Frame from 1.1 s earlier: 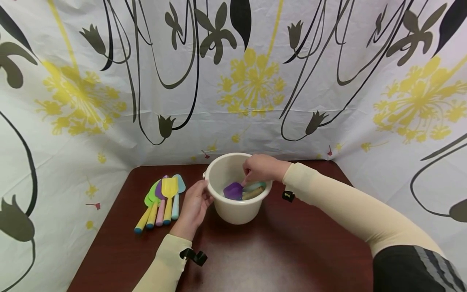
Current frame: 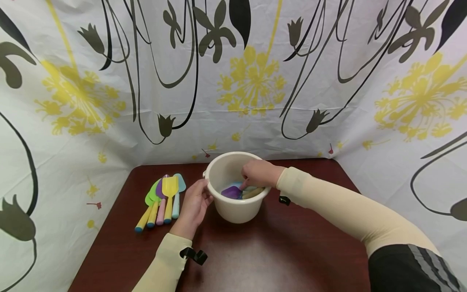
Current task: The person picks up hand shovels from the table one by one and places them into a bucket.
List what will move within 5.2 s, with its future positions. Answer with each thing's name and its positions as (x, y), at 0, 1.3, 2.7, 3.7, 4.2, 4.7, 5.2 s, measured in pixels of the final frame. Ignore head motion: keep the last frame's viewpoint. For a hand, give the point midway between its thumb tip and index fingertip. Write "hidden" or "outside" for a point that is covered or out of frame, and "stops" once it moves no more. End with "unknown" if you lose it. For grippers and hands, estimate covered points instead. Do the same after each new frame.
green shovel with yellow handle: (148, 209) (148, 209) (148, 209) (148, 209) (151, 207) (146, 203) (139, 200)
left hand: (214, 180) (214, 180) (200, 180) (145, 211) (149, 214) (142, 208) (136, 202)
right hand: (250, 186) (271, 166) (271, 170) stops

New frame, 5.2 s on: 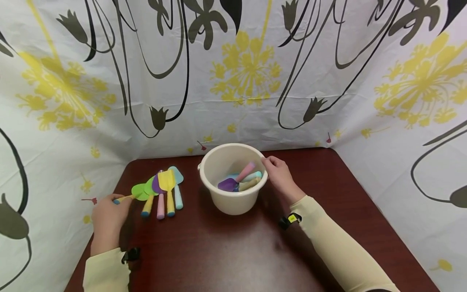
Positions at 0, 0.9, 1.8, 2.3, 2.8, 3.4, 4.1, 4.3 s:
green shovel with yellow handle: (131, 196) (123, 199) (138, 172) (166, 152) (197, 141) (217, 144) (224, 153) (225, 155)
left hand: (130, 198) (114, 195) (131, 160) (162, 135) (196, 123) (221, 131) (227, 139) (229, 140)

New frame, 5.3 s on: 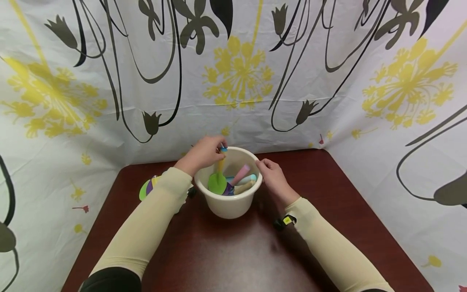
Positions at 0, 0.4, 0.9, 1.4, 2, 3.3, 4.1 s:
green shovel with yellow handle: (220, 173) (222, 174) (229, 178) stops
green shovel with yellow handle: (144, 192) (144, 192) (144, 192) (144, 192) (144, 192) (144, 192) (152, 202)
left hand: (230, 153) (234, 154) (232, 156) (230, 156) (222, 152) (158, 200) (151, 211)

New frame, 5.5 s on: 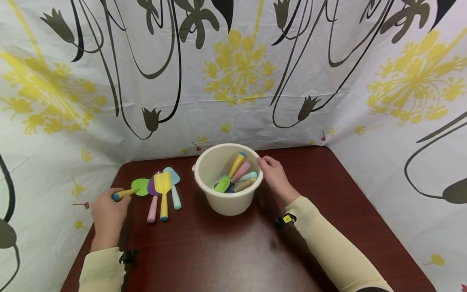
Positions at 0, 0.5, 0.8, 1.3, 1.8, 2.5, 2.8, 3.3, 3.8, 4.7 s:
green shovel with yellow handle: (132, 191) (128, 190) (126, 189) (117, 186) (118, 175) (139, 154) (153, 149) (174, 146) (194, 150) (213, 167)
left hand: (128, 193) (124, 187) (122, 184) (108, 180) (104, 168) (126, 145) (142, 139) (166, 134) (191, 137) (218, 151)

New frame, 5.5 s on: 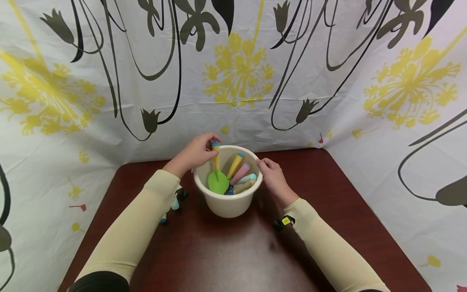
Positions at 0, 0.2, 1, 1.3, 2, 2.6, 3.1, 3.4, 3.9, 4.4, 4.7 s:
green shovel with yellow handle: (217, 169) (217, 170) (219, 173) (225, 175) stops
left hand: (224, 147) (225, 149) (230, 151) (230, 151) (229, 151) (216, 148) (172, 161) (157, 182) (150, 201) (153, 210) (154, 212)

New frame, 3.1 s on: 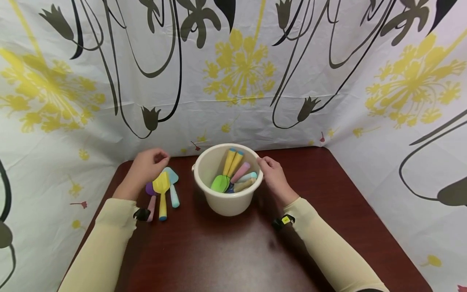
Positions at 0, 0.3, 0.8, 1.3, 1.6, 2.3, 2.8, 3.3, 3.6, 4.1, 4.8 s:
purple shovel with pink handle: (153, 196) (153, 196) (153, 196) (157, 195) (158, 195) (152, 190) (145, 188) (142, 186) (140, 184) (139, 184) (150, 177)
left hand: (173, 159) (157, 181) (151, 199) (154, 208) (155, 210) (141, 201) (131, 197) (127, 187) (124, 181) (123, 175) (134, 157)

